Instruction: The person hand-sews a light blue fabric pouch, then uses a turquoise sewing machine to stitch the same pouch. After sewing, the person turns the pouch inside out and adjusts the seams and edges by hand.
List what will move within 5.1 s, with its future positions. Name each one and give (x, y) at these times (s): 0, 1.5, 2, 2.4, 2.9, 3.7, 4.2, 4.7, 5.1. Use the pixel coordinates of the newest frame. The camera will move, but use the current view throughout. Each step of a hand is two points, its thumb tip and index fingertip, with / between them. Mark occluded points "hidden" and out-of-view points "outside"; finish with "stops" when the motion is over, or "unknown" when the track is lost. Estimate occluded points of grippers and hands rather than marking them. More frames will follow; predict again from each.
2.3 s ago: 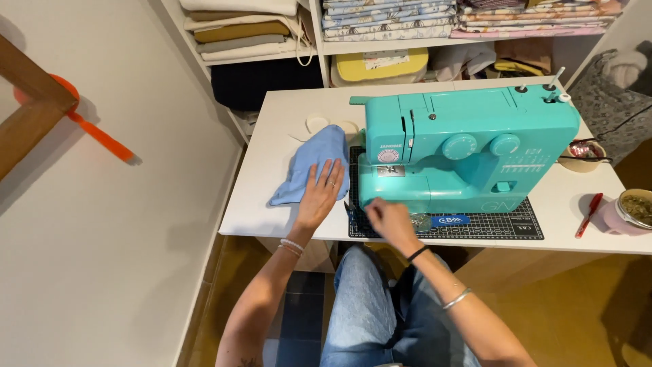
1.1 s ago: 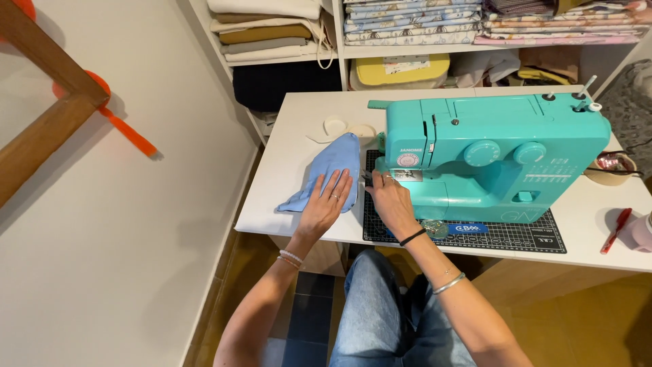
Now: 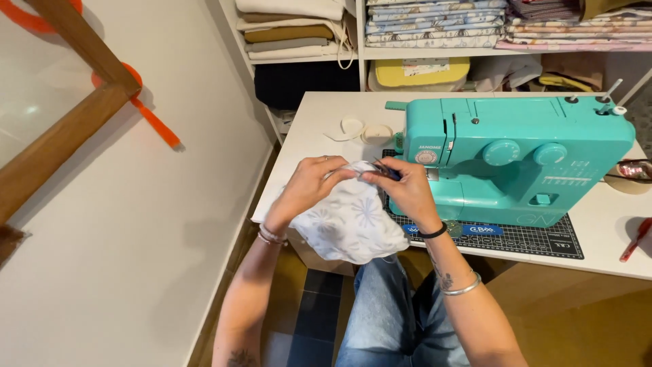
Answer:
light blue fabric pouch with floral print: (348, 219) outside outside outside hidden hidden hidden hidden hidden
dark blue thread snips: (385, 170) outside outside hidden hidden hidden hidden hidden hidden
left hand: (353, 174)/(353, 174) outside outside unknown
right hand: (361, 177)/(369, 173) outside outside unknown

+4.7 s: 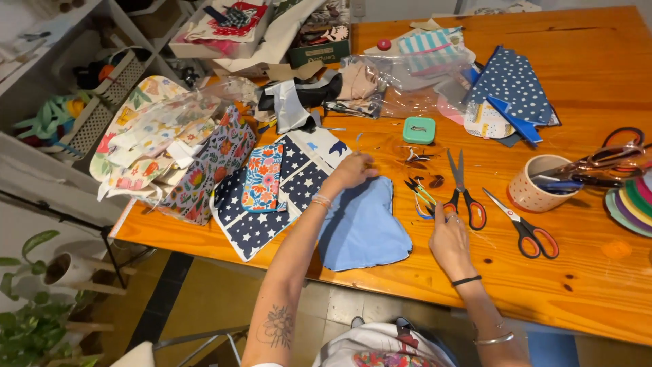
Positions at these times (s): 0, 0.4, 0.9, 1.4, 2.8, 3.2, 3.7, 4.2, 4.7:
light blue fabric pouch with floral print: (364, 226) (362, 214) (366, 133) (380, 136) (378, 149) (382, 150) (387, 170) (379, 158) (380, 163)
dark blue thread snips: (429, 233) (419, 218) stops
left hand: (380, 173)/(374, 162) (362, 173)/(359, 172) (372, 152)/(370, 146) (376, 152)/(364, 144) (373, 137)/(370, 132) (383, 151)/(377, 136) (387, 172)/(386, 158) (376, 160)/(376, 160) (381, 175)/(382, 155)
right hand: (439, 226)/(439, 203) (393, 222)/(395, 195) (376, 156)/(378, 157) (374, 155)/(367, 151) (411, 118)/(404, 131) (394, 129)/(391, 126) (386, 115)/(389, 134) (384, 116)/(383, 123) (393, 119)/(399, 140)

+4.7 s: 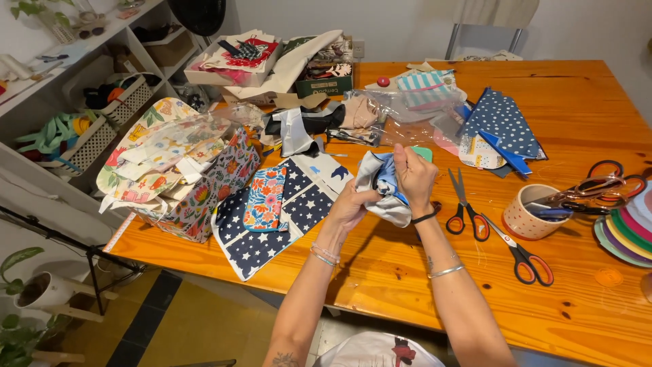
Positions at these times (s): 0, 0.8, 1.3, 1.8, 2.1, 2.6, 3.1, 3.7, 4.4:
light blue fabric pouch with floral print: (383, 188) (371, 161) (375, 146) (381, 150) (373, 148) (380, 169) (388, 174) (377, 186) (398, 192)
left hand: (383, 199)/(385, 180) (381, 184)/(360, 149) (403, 205)/(403, 132) (389, 177)/(397, 136) (395, 214)/(407, 141) (389, 149)/(386, 143) (374, 180)/(378, 160) (374, 189)/(373, 175) (383, 215)/(390, 190)
right hand: (395, 147)/(401, 167) (381, 177)/(381, 155) (397, 169)/(394, 169) (388, 167)/(390, 168) (404, 163)/(403, 164) (389, 183)/(397, 194) (386, 204)/(407, 160) (399, 202)/(404, 203) (407, 185)/(404, 183)

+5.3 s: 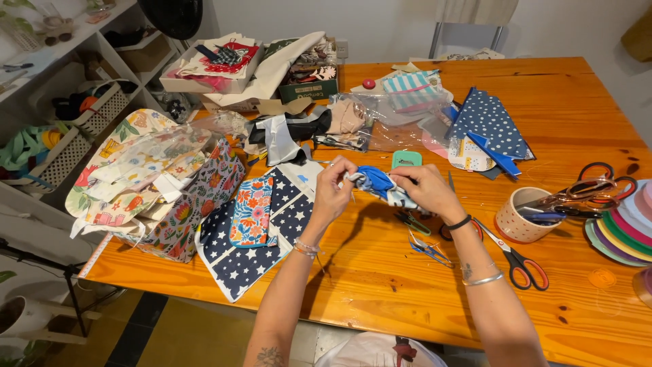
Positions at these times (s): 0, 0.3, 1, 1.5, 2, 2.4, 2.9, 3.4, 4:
light blue fabric pouch with floral print: (379, 186) (383, 181) (391, 188) (382, 181) (388, 182) (380, 223) (395, 191) (385, 187) (377, 199)
left hand: (354, 176)/(355, 180) (366, 184)/(369, 174) (357, 174)/(361, 158) (356, 175)/(363, 169) (362, 192)/(358, 193) (361, 163)/(366, 157) (376, 174)/(377, 163) (373, 177)/(373, 154) (360, 160)/(364, 155)
right hand: (394, 179)/(384, 178) (401, 171)/(391, 171) (399, 172)/(392, 175) (396, 177)/(397, 178) (409, 153)/(411, 157) (395, 179)/(381, 177) (407, 162)/(402, 179) (386, 180)/(386, 163) (381, 174)/(388, 179)

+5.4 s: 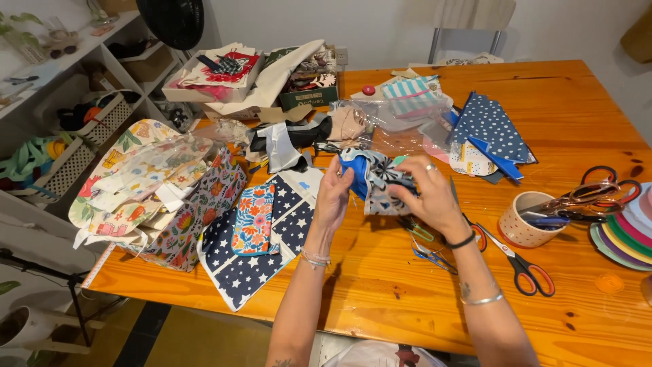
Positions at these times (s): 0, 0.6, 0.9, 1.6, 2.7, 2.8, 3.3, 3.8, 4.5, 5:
light blue fabric pouch with floral print: (375, 181) (379, 180) (372, 185) (376, 188) (378, 192) (376, 190) (385, 191) (382, 196) (366, 184) (372, 187)
left hand: (349, 171)/(345, 152) (361, 169)/(353, 160) (358, 167)/(358, 170) (361, 175)/(373, 182) (377, 174)/(372, 171) (366, 173)/(367, 167) (391, 187)/(380, 187) (382, 181)/(381, 180) (362, 175)/(366, 189) (331, 157)/(342, 162)
right hand: (391, 186)/(396, 169) (416, 167)/(418, 168) (401, 178)/(407, 157) (388, 160)/(398, 174) (400, 185)/(399, 176) (399, 194)/(395, 188) (399, 175)/(397, 177) (395, 171)/(397, 176) (384, 173)/(394, 167) (412, 181)/(414, 171)

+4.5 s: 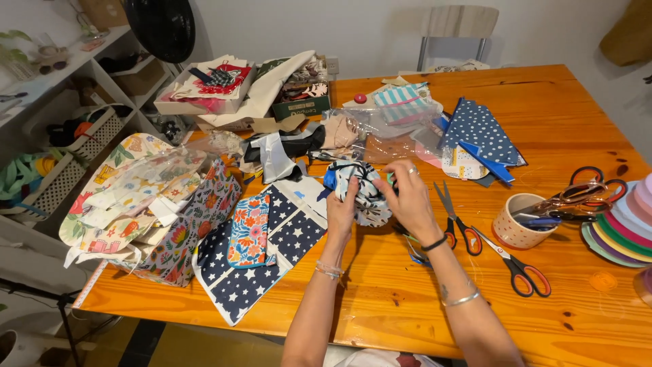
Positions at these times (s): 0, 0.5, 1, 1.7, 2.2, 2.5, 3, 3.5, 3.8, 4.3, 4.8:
light blue fabric pouch with floral print: (360, 191) (365, 193) (366, 192) (367, 191) (373, 192) (372, 190) (376, 198) (376, 192) (363, 185) (389, 194) (364, 175)
left hand: (355, 181)/(359, 196) (324, 165)/(334, 169) (374, 185)/(361, 195) (370, 176)/(372, 171) (414, 209)/(384, 194) (391, 211)/(375, 201) (361, 174)/(368, 181) (358, 180)/(361, 185) (359, 177)/(363, 185) (369, 217)/(370, 207) (373, 181)/(358, 190)
right hand: (376, 179)/(386, 172) (404, 186)/(406, 176) (399, 190)/(396, 187) (387, 196)/(391, 197) (395, 165)/(393, 171) (392, 164)/(389, 164) (391, 181)/(386, 173) (406, 179)/(393, 177) (380, 187)/(377, 163) (393, 166)/(390, 165) (397, 172)/(398, 173)

